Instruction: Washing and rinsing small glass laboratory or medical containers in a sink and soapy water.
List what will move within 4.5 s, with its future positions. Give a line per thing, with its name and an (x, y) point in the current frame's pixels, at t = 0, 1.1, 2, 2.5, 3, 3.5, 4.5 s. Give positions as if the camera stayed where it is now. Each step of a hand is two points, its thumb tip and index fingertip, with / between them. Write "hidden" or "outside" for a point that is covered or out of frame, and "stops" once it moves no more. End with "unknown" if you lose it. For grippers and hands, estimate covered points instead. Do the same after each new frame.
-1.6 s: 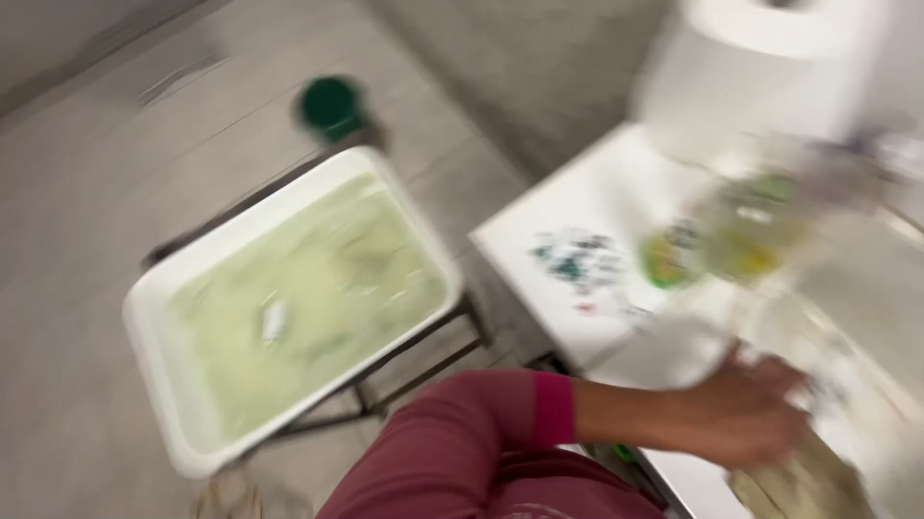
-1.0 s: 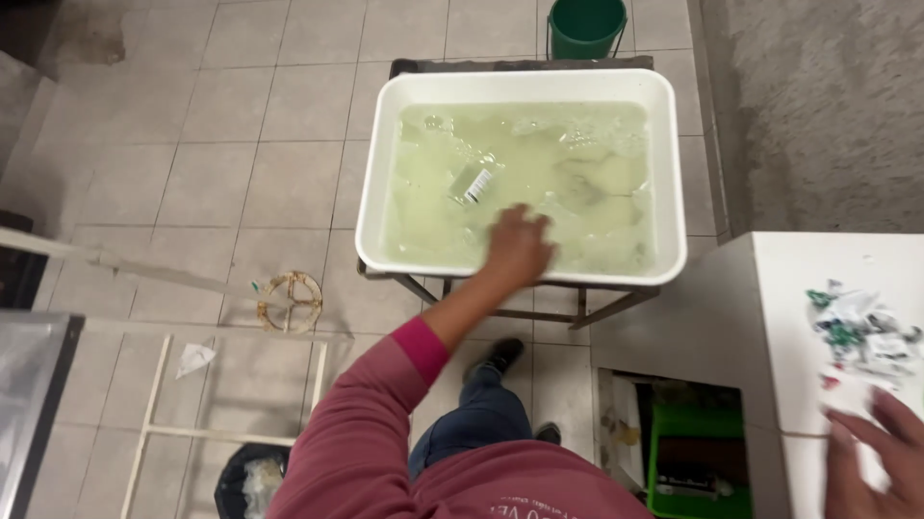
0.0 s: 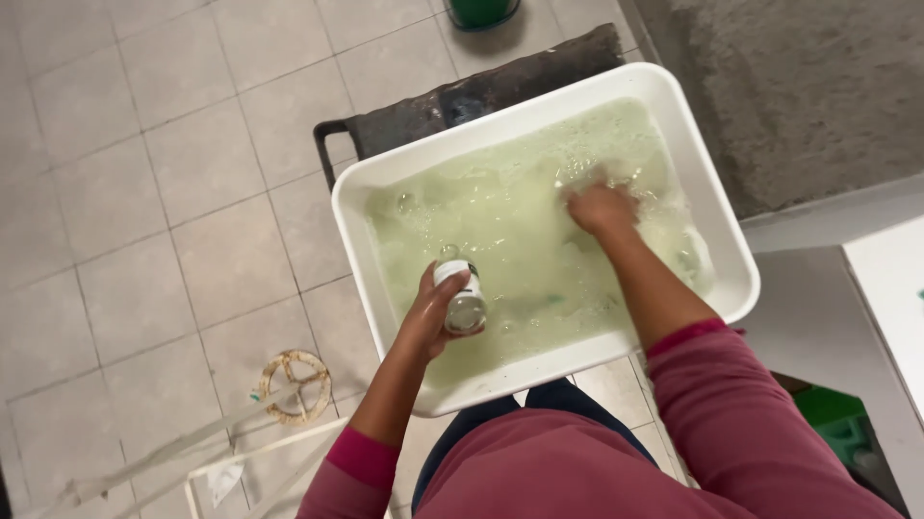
small glass bottle with white label: (459, 293) (423, 339) (525, 310) (584, 293) stops
small clear glass vial: hidden hidden (623, 287) (685, 260) (695, 252) (687, 257) (493, 304)
thin dark looped string: hidden (562, 234) (624, 318) (662, 297) (674, 236) (572, 280) (431, 340)
left hand: (466, 273)/(440, 258) (431, 329)/(390, 309) (457, 323)/(451, 277) (536, 359)/(535, 340) (638, 302)/(653, 291) (571, 244)/(572, 190) (530, 386)/(522, 361)
right hand: (563, 188)/(601, 165) (431, 279)/(410, 258) (609, 279)/(605, 278) (676, 248)/(662, 253) (671, 257)/(671, 243) (650, 265)/(662, 250) (494, 319)/(491, 292)

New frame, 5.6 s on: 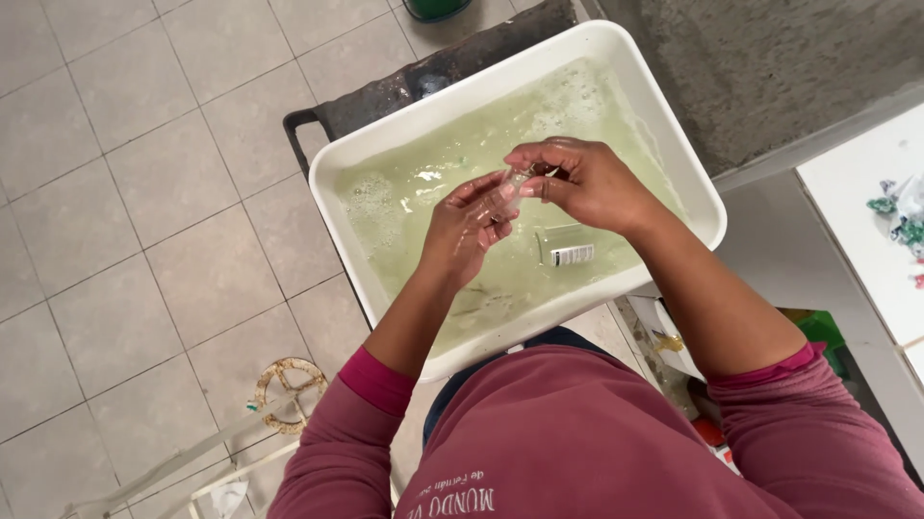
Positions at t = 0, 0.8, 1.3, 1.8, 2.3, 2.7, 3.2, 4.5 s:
small clear glass vial: (511, 186) (531, 195) (524, 203) (466, 213) (735, 227) outside outside hidden
left hand: (503, 192)/(506, 178) (530, 201)/(535, 187) (531, 216)/(529, 177) (463, 193)/(468, 193) (734, 205)/(749, 196) outside outside outside
right hand: (525, 186)/(511, 160) (547, 201)/(539, 176) (546, 209)/(537, 191) outside outside outside outside outside

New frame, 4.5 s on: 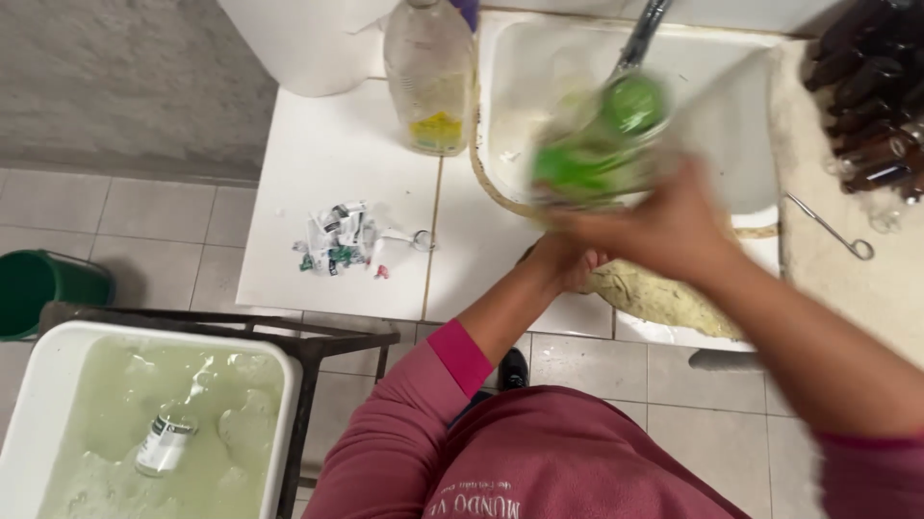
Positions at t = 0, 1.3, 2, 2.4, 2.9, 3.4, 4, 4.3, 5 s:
small clear glass vial: hidden (635, 224) (621, 237) (621, 240) (628, 263) (627, 260) (622, 252) (617, 251) (614, 266)
green Cif dish soap bottle: (599, 147) (373, 155) stops
small steel wool scrubber: (696, 217) (696, 217) (696, 217) (696, 217) (696, 217) (696, 217) (688, 224) (664, 233) (657, 243)
left hand: (609, 218)/(618, 215) (629, 248)/(628, 203) (617, 256)/(623, 226) (608, 251)/(606, 239) (614, 273)/(609, 259) (609, 268)/(615, 258) (612, 268)/(597, 257) (613, 275)/(601, 255) (612, 310)/(622, 250)
right hand: (557, 214)/(567, 150) (634, 240)/(652, 200) (624, 254)/(640, 227) (621, 259)/(637, 233) (636, 271)/(639, 242) (629, 269)/(635, 244) (676, 245)/(679, 222) (645, 256)/(648, 246) (639, 259)/(644, 250)

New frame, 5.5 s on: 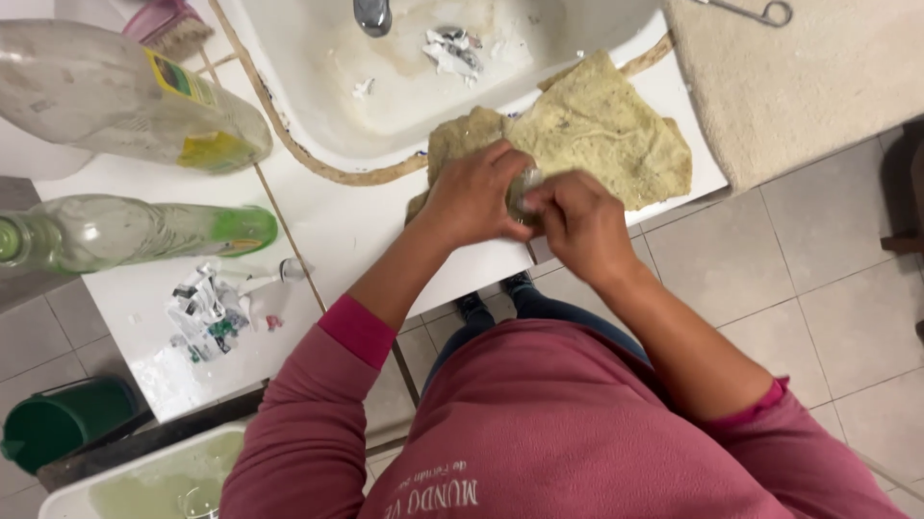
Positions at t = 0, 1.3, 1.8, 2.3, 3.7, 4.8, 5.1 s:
small clear glass vial: (523, 195) (521, 202) (526, 201) (525, 182) (513, 174) (515, 186) (515, 183)
small steel wool scrubber: (531, 206) (528, 192) (530, 180) (547, 156) (516, 205) (525, 163) (524, 155)
left hand: (530, 240)/(528, 170) (536, 240)/(524, 176) (537, 240)/(528, 179) (537, 237)/(534, 149) (512, 218)/(518, 155) (522, 230)/(521, 158) (522, 228)/(513, 159)
right hand: (540, 197)/(537, 193) (538, 198)/(529, 196) (543, 196)/(535, 194) (559, 158)/(561, 148) (532, 195)/(524, 193) (538, 170)/(536, 165) (540, 163)/(534, 158)

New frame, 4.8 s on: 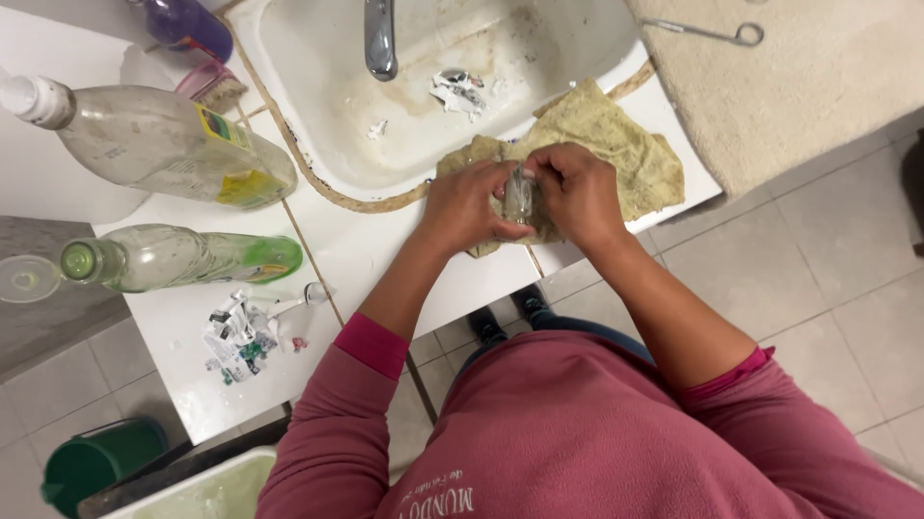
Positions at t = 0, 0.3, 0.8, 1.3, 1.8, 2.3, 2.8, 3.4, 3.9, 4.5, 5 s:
small clear glass vial: (518, 196) (518, 194) (515, 201) (518, 205) (514, 192) (516, 194) (514, 197) (538, 191) stops
small steel wool scrubber: (525, 173) (524, 166) (523, 185) (525, 187) (522, 211) (523, 169) (545, 208) (563, 181) (541, 205) (542, 177) (535, 222)
right hand: (538, 179)/(536, 174) (540, 172)/(534, 168) (533, 190)/(532, 182) (537, 187)/(531, 183) (539, 198)/(532, 195) (536, 187)/(529, 181) (552, 211)/(549, 204) (572, 183)/(573, 175) (552, 198)/(547, 194) (556, 183)/(549, 180) (558, 213)/(548, 209)

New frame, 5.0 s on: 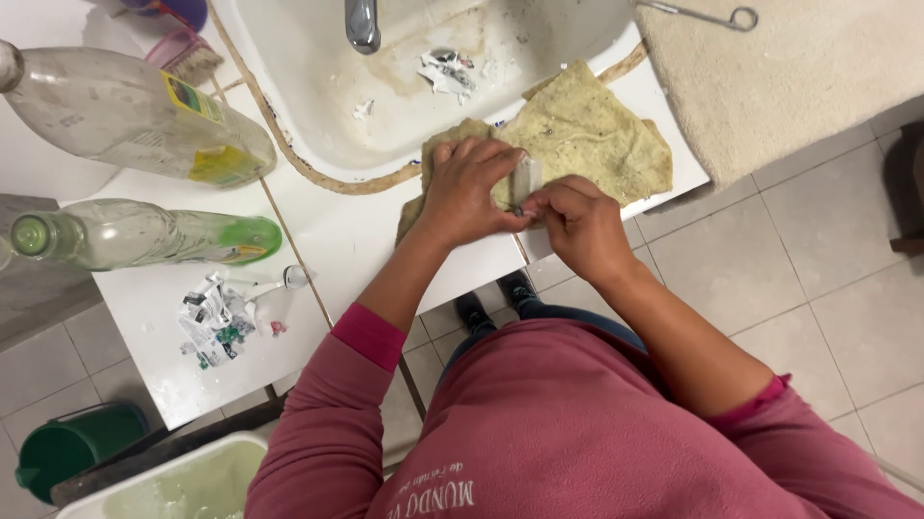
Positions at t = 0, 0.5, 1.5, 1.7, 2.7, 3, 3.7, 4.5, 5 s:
small steel wool scrubber: (521, 211) (527, 162) (533, 164) (533, 207) (529, 165) (532, 166) (579, 182) (511, 206) (517, 156)
right hand: (545, 202)/(534, 198) (547, 170)/(539, 166) (551, 175)/(540, 172) (552, 191)/(542, 187) (551, 180)/(539, 175) (549, 183)/(541, 178) (586, 185)/(588, 177) (536, 191)/(524, 189) (537, 166)/(526, 163)

